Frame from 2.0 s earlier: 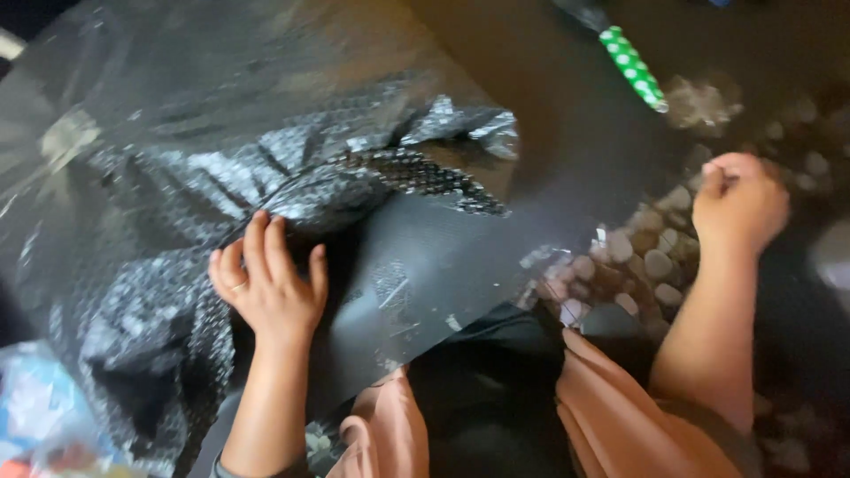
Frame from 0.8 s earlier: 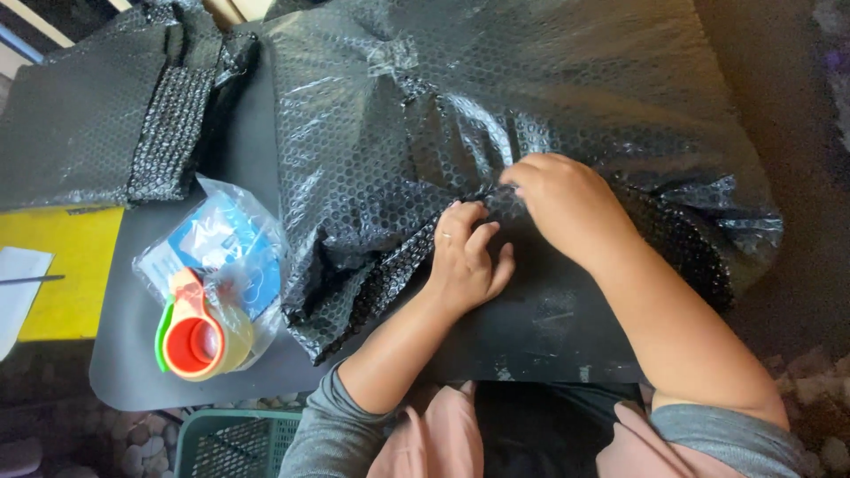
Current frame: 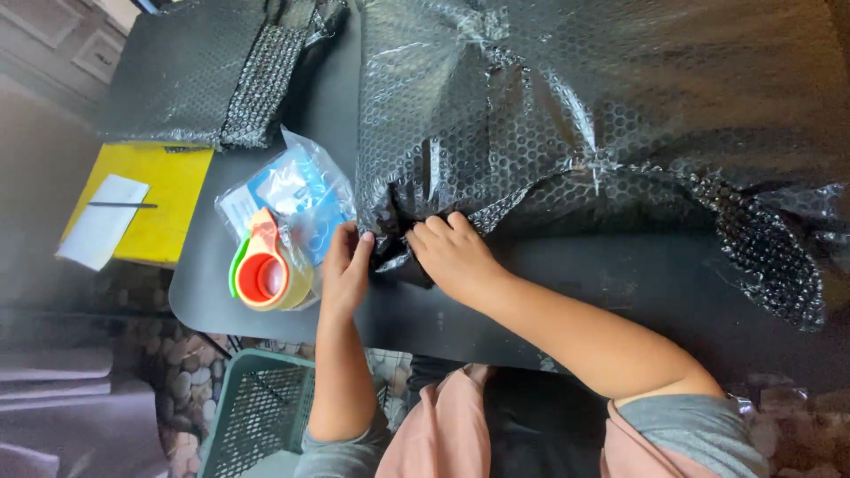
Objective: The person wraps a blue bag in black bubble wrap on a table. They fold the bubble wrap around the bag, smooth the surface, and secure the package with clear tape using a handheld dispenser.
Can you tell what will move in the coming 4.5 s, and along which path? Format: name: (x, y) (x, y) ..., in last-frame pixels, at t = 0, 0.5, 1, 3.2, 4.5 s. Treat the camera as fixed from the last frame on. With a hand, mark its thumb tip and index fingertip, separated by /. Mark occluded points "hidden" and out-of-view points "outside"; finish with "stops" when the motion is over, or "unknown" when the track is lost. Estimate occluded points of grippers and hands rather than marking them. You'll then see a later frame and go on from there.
black bubble-wrapped package: (584, 113) (581, 124) (579, 128) (602, 140) (599, 114)
clear tape strip: hidden hidden hidden (830, 322) (459, 213)
left hand: (364, 236)/(364, 229) (429, 323)/(414, 314) (457, 308)/(465, 277) (418, 234)/(400, 232) (447, 268)/(427, 244)
right hand: (428, 254)/(418, 243) (499, 296)/(490, 291) (482, 328)/(480, 337) (787, 321)/(804, 323) (491, 243)/(477, 205)

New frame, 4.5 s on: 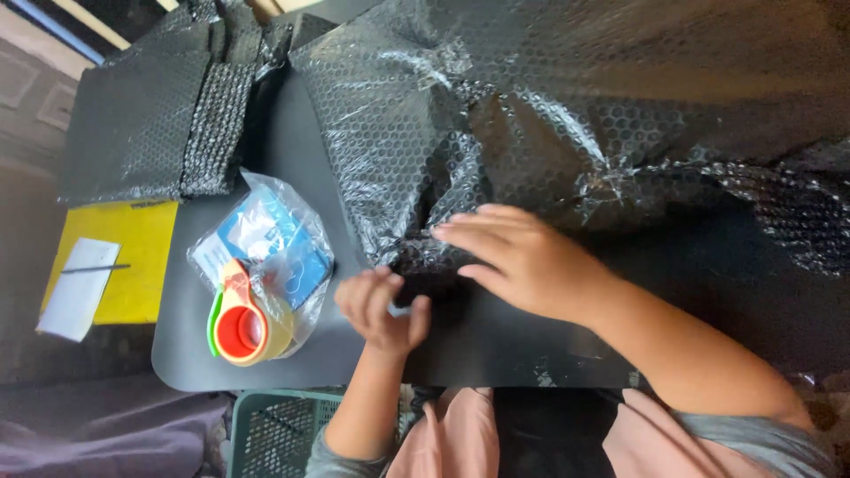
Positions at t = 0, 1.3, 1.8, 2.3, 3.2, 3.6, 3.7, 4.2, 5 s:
black bubble-wrapped package: (558, 119) (528, 133) (550, 134) (549, 136) (587, 132) (549, 136) (536, 137) (512, 128) (535, 125)
clear tape strip: hidden hidden hidden hidden outside outside outside (751, 269) (674, 230)
left hand: (428, 295)/(403, 274) (639, 319)/(653, 313) (622, 333)/(624, 330) (653, 365)/(638, 374) (700, 260)/(699, 236) (718, 337)/(697, 259) (722, 338)/(699, 261) (733, 331)/(697, 275) (608, 371)/(617, 356)
right hand: (466, 268)/(444, 232) (706, 347)/(709, 331) (691, 334)/(684, 301) (640, 277)/(630, 274) outside outside outside (736, 287)/(779, 293) (670, 267)/(668, 215)

